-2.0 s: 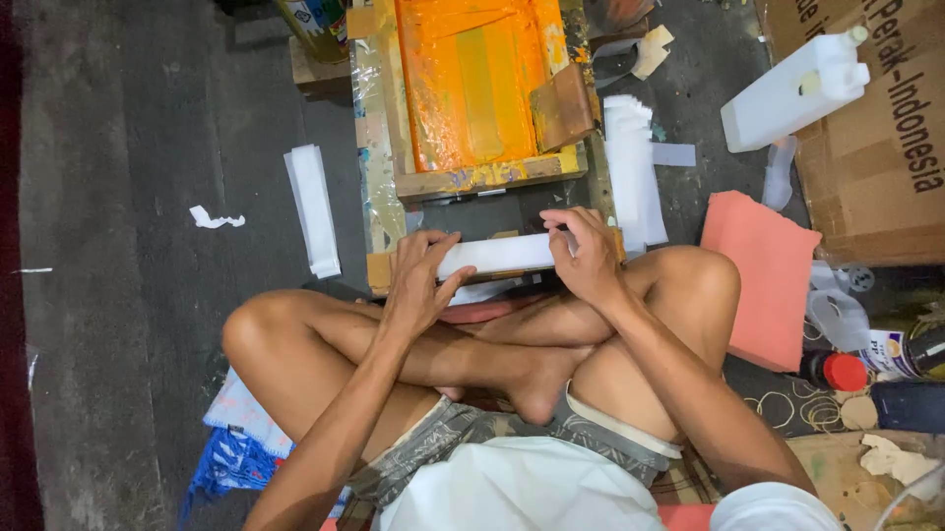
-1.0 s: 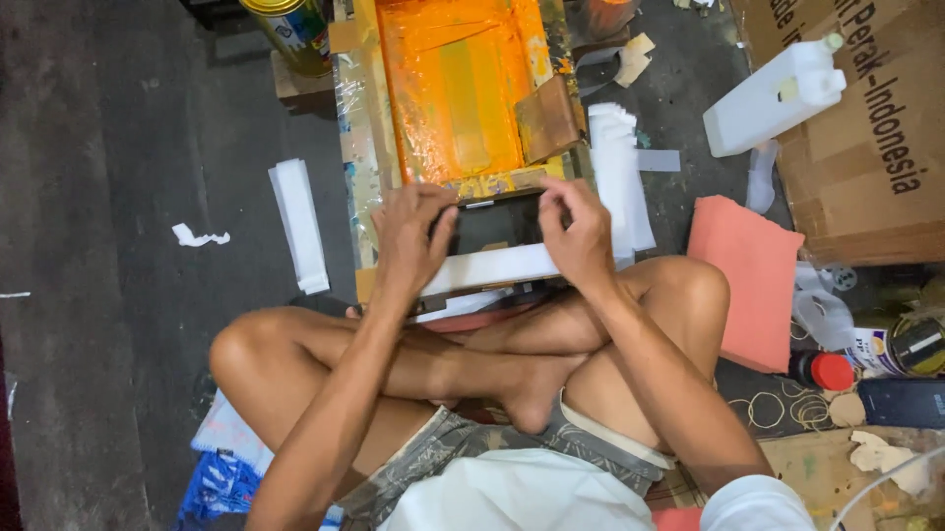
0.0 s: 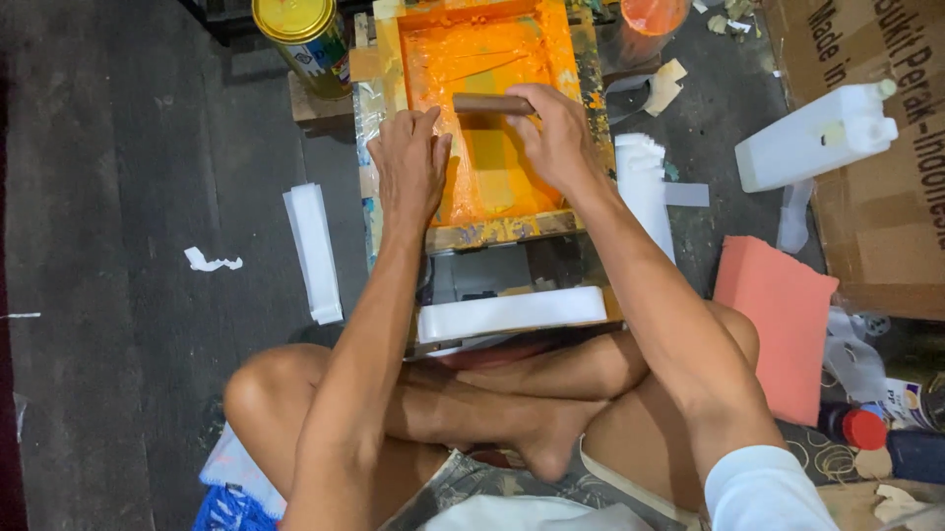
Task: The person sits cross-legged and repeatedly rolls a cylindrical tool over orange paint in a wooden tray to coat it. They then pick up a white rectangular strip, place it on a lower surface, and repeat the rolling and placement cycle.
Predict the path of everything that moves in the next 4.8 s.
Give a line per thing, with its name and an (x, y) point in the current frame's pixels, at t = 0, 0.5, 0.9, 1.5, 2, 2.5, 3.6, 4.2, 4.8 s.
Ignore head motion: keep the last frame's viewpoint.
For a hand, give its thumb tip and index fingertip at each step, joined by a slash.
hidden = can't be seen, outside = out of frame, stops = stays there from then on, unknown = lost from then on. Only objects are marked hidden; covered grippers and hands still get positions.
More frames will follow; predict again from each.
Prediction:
wooden squeegee: (492, 105) (482, 99) (488, 155) (495, 200) (499, 198) (489, 150) (486, 145) (497, 206) (494, 205)
left hand: (442, 136)/(437, 109) (451, 120)/(447, 87) (457, 170)/(457, 149) (467, 212)/(460, 199) (468, 217)/(458, 209) (464, 179)/(453, 171) (444, 154)/(449, 140) (460, 226)/(461, 213) (461, 221)/(456, 210)
right hand: (511, 119)/(508, 91) (504, 109)/(494, 85) (518, 159)/(500, 145) (518, 206)/(518, 181) (516, 210)/(526, 186) (513, 172)/(522, 121) (512, 142)/(501, 138) (526, 217)/(519, 187) (518, 212)/(535, 209)

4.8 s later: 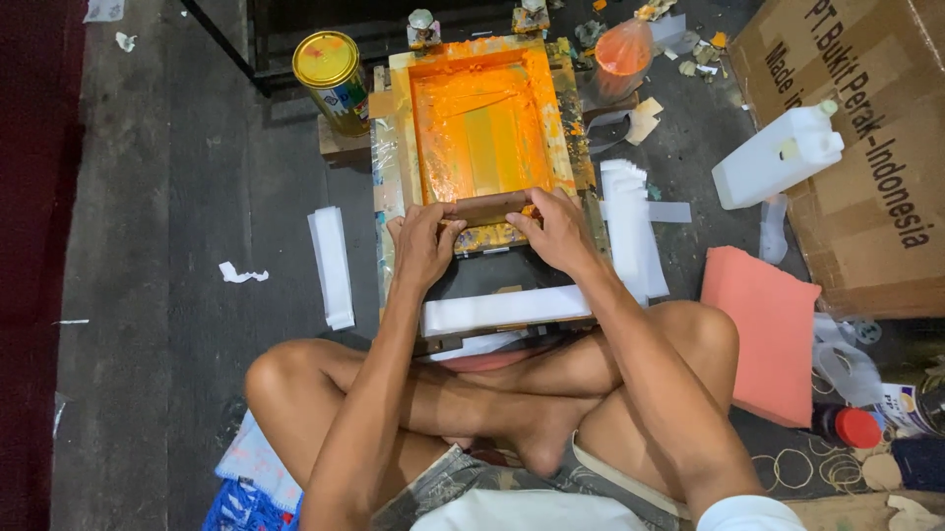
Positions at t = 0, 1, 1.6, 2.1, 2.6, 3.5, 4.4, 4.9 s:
wooden squeegee: (489, 208) (478, 140) (480, 149) (487, 204) (488, 205) (481, 156) (480, 153) (491, 211)
left hand: (460, 223)/(456, 214) (450, 167)/(438, 120) (440, 159)/(452, 143) (454, 218)/(460, 203) (465, 221)/(460, 212) (455, 182)/(443, 135) (445, 166)/(452, 152) (459, 228)/(463, 212)
right hand: (509, 214)/(525, 213) (498, 151)/(507, 111) (505, 153)/(499, 134) (516, 210)/(511, 193) (512, 210)/(515, 198) (504, 173)/(510, 122) (509, 155)/(499, 146) (520, 214)/(515, 202)

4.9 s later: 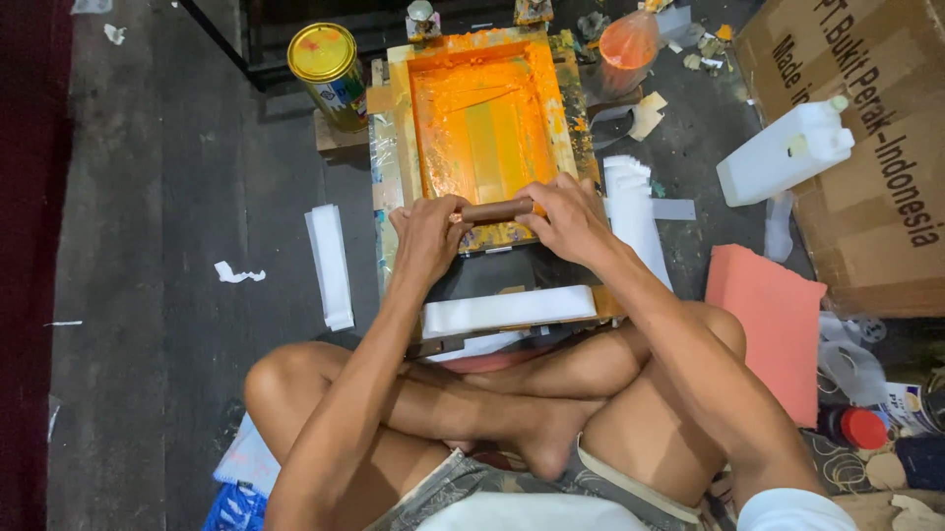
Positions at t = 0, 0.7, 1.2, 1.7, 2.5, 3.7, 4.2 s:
wooden squeegee: (495, 211) (495, 189) (483, 149) (480, 130) (490, 206) (483, 152) (480, 123)
left hand: (462, 228)/(466, 211) (467, 212)/(457, 183) (460, 176)/(450, 137) (446, 145)/(448, 128) (454, 223)/(456, 206) (462, 182)/(450, 158) (438, 139)/(450, 125)
right hand: (524, 214)/(519, 202) (517, 202)/(523, 179) (505, 166)/(513, 127) (505, 136)/(506, 119) (518, 214)/(521, 197) (505, 167)/(510, 135) (508, 129)/(506, 112)

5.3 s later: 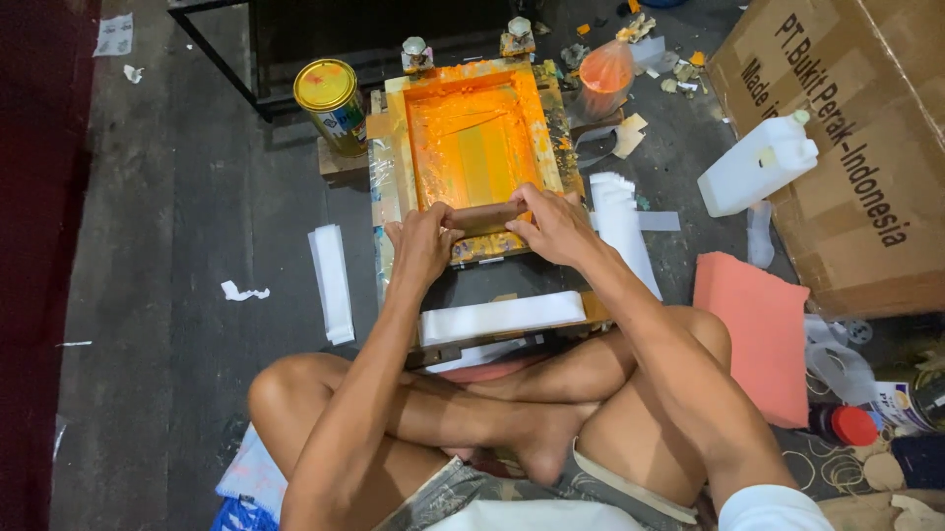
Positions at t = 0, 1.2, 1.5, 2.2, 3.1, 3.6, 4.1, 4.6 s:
wooden squeegee: (484, 217) (471, 148) (472, 150) (479, 206) (535, 176) (545, 181) stops
wooden screen frame with orange ink: (471, 156) (471, 156) (471, 156) (471, 156) (471, 156) (474, 158) (474, 154) (470, 115)
translucent white strip: hidden hidden hidden hidden hidden hidden (489, 254) (480, 223)
left hand: (454, 237)/(453, 226) (441, 166)/(434, 130) (441, 164)/(447, 149) (449, 222)/(452, 210) (480, 237)/(423, 192) (454, 270)/(409, 213) (433, 257)/(401, 207) (402, 180)/(352, 135)
right hand: (513, 224)/(514, 205) (493, 162)/(498, 123) (497, 153)/(494, 137) (510, 213)/(507, 195) (533, 199)/(553, 193) (546, 192)/(565, 198) (518, 271)/(522, 285) (487, 276)/(488, 263)

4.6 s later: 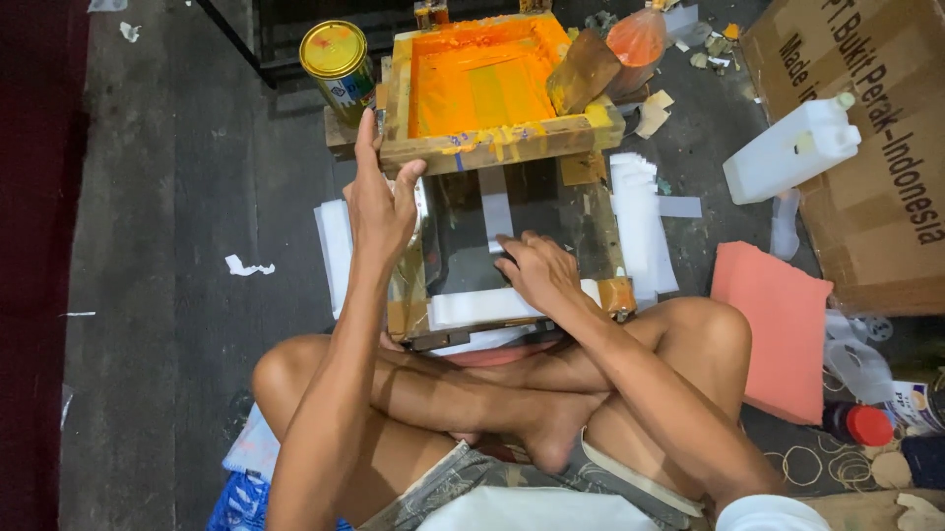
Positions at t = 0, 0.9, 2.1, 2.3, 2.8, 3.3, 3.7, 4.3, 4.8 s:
wooden screen frame with orange ink: (490, 89) (491, 132) stops
translucent white strip: (496, 207) (497, 218) (338, 245) (351, 252) hidden hidden hidden hidden hidden
left hand: (418, 159)/(364, 108) (444, 249)/(402, 195) (320, 247)/(329, 257) (322, 252)/(325, 262) (344, 246)/(346, 253) (337, 236)/(338, 240) (429, 247)/(437, 241) (503, 296)/(505, 284) (502, 285)/(505, 287)
right hand: (501, 262)/(502, 248) (552, 179)/(541, 168) (351, 250)/(353, 237) (369, 265)/(367, 254) (362, 268)/(365, 262) (361, 256)/(363, 245) (467, 247)/(452, 232) (553, 298)/(550, 273) (553, 299)/(552, 272)

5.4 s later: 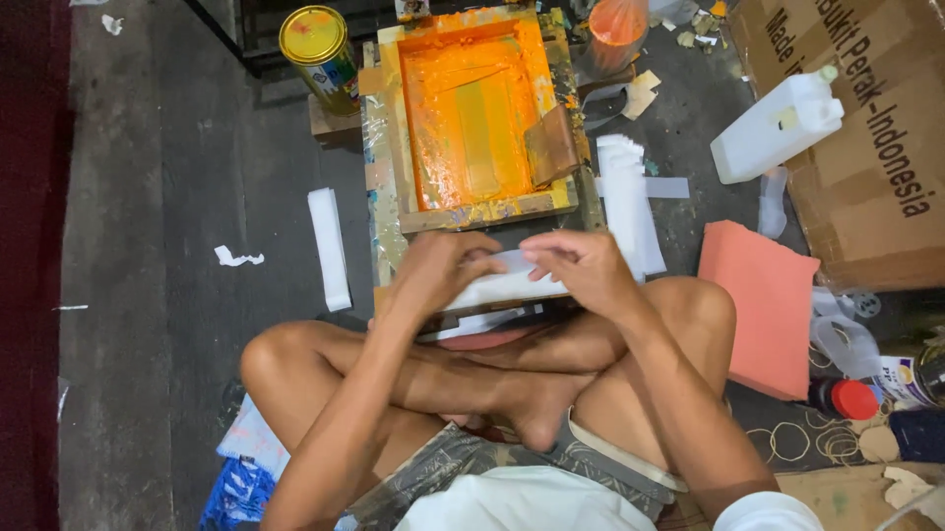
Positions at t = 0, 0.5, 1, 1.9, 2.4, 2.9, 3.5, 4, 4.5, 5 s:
translucent white strip: (508, 263) (506, 249) (544, 236) (489, 242) (494, 272) (508, 246) (527, 241) (502, 248) (543, 259) (545, 291)
left hand: (502, 268)/(503, 257) (452, 269)/(457, 265) (461, 241)/(473, 237) (414, 252)/(427, 257) (459, 264)/(464, 242) (458, 256)/(468, 263) (458, 256)/(471, 254) (437, 270)/(447, 271) (442, 243)/(435, 224) (400, 221)/(390, 199)
right hand: (532, 259)/(522, 249) (582, 234)/(574, 225) (492, 259)/(495, 222) (558, 222)/(553, 241) (532, 247)/(537, 210) (578, 218)/(576, 204) (489, 265)/(488, 265) (569, 218)/(555, 221) (542, 229)/(541, 216) (534, 256)/(528, 245)

